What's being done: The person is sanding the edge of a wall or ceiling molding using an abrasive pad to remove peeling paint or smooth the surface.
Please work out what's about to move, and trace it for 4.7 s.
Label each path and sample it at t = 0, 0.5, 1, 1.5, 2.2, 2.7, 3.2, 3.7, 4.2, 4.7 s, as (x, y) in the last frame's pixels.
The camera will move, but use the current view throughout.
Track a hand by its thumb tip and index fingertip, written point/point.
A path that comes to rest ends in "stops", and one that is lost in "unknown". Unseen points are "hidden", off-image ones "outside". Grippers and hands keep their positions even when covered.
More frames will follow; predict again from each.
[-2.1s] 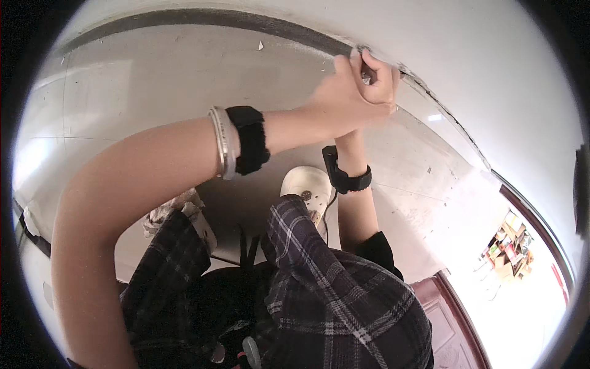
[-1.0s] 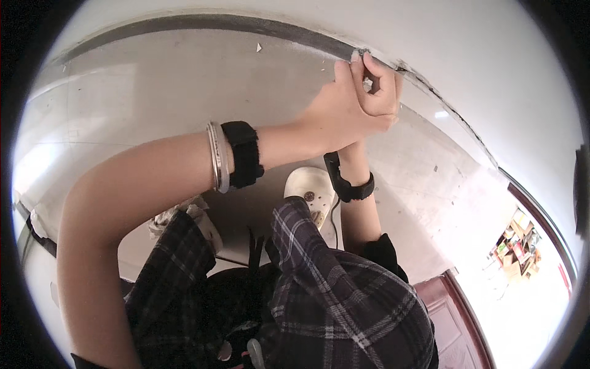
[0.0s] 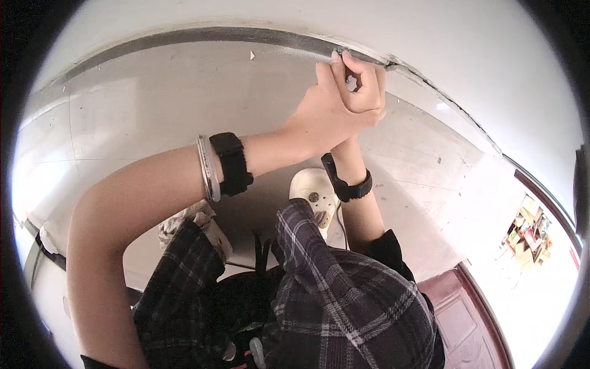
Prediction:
gray steel wool scouring pad: (346, 65) (335, 52) (339, 73) (333, 80) (330, 80) (374, 82) (394, 88) (395, 86) (378, 79) (352, 58)
left hand: (382, 114)/(340, 82) (369, 98)/(323, 69) (332, 106)/(319, 89) (327, 89)/(321, 85) (324, 80)/(316, 78) (332, 87)/(339, 74) (337, 85)/(362, 76) (335, 84)/(363, 75) (292, 83)/(320, 67) (344, 101)/(327, 69)
right hand: (334, 58)/(342, 59) (321, 48)/(330, 48) (331, 77)/(342, 69) (338, 87)/(346, 74) (323, 92)/(338, 72) (363, 90)/(381, 81) (385, 94)/(401, 87) (383, 92)/(399, 86) (370, 88)/(386, 79) (341, 59)/(351, 50)

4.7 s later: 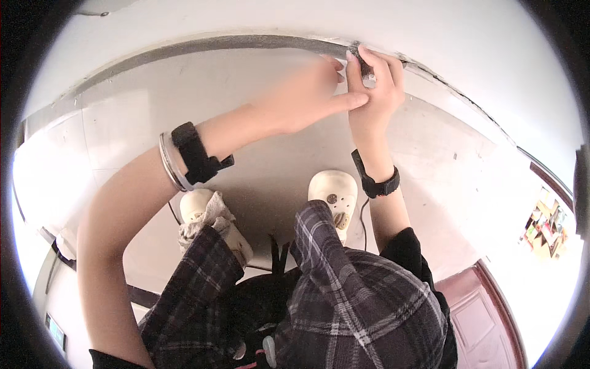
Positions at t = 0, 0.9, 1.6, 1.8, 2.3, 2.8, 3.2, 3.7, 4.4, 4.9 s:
gray steel wool scouring pad: (360, 58) (354, 57) (341, 53) (339, 53) (325, 51) (341, 53) (329, 51) (332, 51) (336, 49) (328, 49)
left hand: (355, 102)/(336, 71) (373, 100)/(340, 67) (379, 95)/(340, 67) (379, 96)/(340, 69) (375, 95)/(336, 69) (377, 93)/(341, 72) (373, 89)/(336, 63) (370, 91)/(327, 65) (370, 88)/(330, 65) (367, 90)/(322, 63)
right hand: (349, 60)/(358, 51) (335, 55)/(346, 47) (327, 51)/(336, 43) (330, 51)/(336, 42) (320, 51)/(326, 43) (328, 53)/(335, 45) (314, 52)/(322, 45) (319, 48)/(326, 43) stops

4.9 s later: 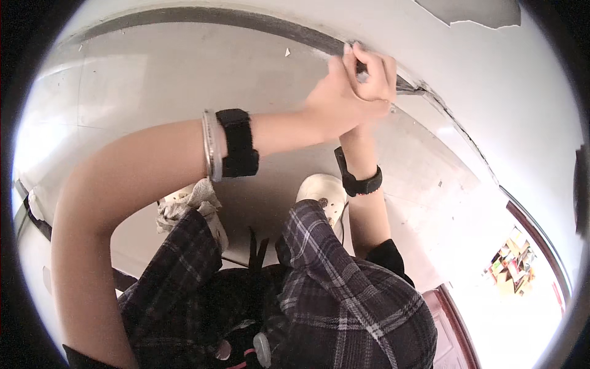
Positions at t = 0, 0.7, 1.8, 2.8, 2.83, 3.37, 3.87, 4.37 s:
gray steel wool scouring pad: (357, 58) (357, 58) (350, 55) (351, 61) (349, 61) (294, 64) (325, 74) (420, 151)
left hand: (384, 106)/(344, 70) (381, 107)/(347, 74) (374, 106)/(342, 72) (377, 115)/(347, 82) unknown
right hand: (346, 54)/(355, 52) (342, 55)/(350, 54) (335, 55)/(341, 53) (340, 58)/(349, 54) (340, 57)/(348, 54) (292, 71)/(297, 64) (331, 74)/(333, 62) (426, 158)/(421, 144)

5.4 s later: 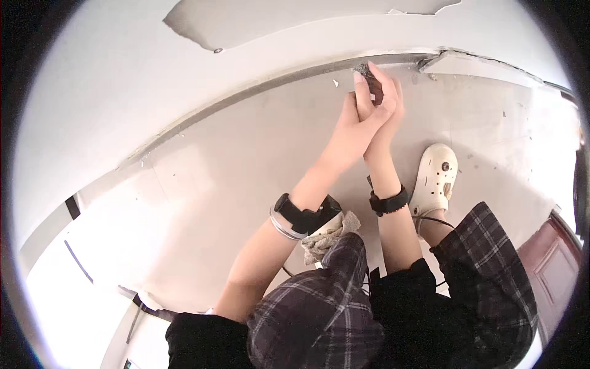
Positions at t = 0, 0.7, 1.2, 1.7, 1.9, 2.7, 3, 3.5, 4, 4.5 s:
gray steel wool scouring pad: (367, 77) (359, 64) (370, 62) (355, 68) (373, 63) (373, 60) (335, 66) (380, 57) (317, 71) (375, 58)
left hand: (390, 99)/(370, 92) (392, 94)/(360, 75) (395, 94)/(373, 76) (376, 96)/(352, 77) (397, 93)/(374, 76) (402, 91)/(386, 81) (370, 94)/(348, 87) (410, 88)/(385, 73) (368, 95)/(352, 79) (401, 95)/(390, 80)
right hand: (358, 80)/(369, 68) (351, 64)/(360, 59) (363, 65)/(368, 61) (339, 70)/(345, 65) (362, 63)/(367, 62) (360, 60)/(366, 59) (328, 70)/(332, 68) (370, 60)/(376, 59) (314, 74)/(319, 70) (367, 65)/(374, 55)

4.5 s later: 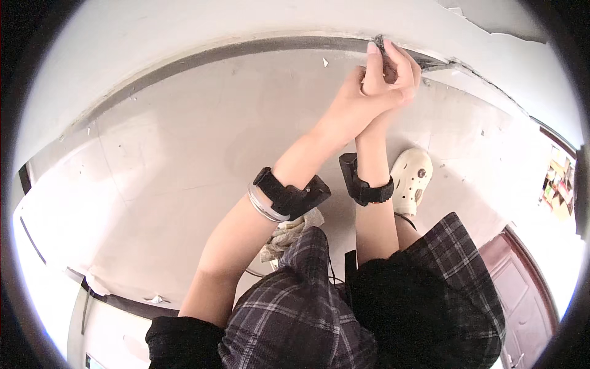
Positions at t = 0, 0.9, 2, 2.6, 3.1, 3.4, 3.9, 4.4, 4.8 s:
gray steel wool scouring pad: (382, 50) (382, 49) (334, 43) (350, 43) (314, 41) (316, 43) (299, 47) (385, 50) (342, 49)
left hand: (405, 95)/(390, 75) (406, 94)/(386, 70) (376, 86)/(359, 64) (382, 89)/(363, 67) (356, 84)/(335, 68) (360, 85)/(345, 70) (353, 81)/(334, 62) (412, 98)/(383, 64) (377, 89)/(352, 69)
right hand: (371, 54)/(381, 46) (347, 45)/(353, 45) (326, 40)/(331, 43) (328, 43)/(334, 46) (309, 45)/(316, 47) (305, 45)/(312, 44) (290, 53)/(298, 48) (370, 49)/(376, 49) (331, 48)/(337, 49)

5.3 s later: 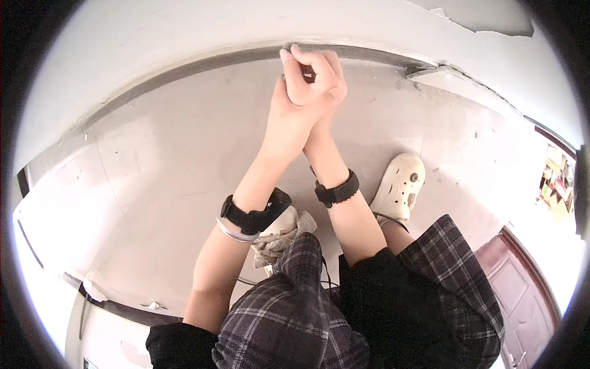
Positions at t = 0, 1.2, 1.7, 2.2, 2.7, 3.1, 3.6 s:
gray steel wool scouring pad: (297, 57) (377, 58) (306, 53) (364, 55) (304, 54) (371, 61) (340, 51)
left hand: (345, 94)/(322, 77) (404, 103)/(373, 70) (332, 92)/(308, 70) (389, 101)/(360, 79) (337, 90)/(313, 71) (395, 108)/(362, 80) (361, 90)/(333, 73)
right hand: (297, 56)/(303, 58) (366, 54)/(370, 55) (294, 54)/(297, 56) (348, 56)/(355, 57) (290, 54)/(294, 55) (350, 58)/(357, 62) (328, 50)/(333, 55)

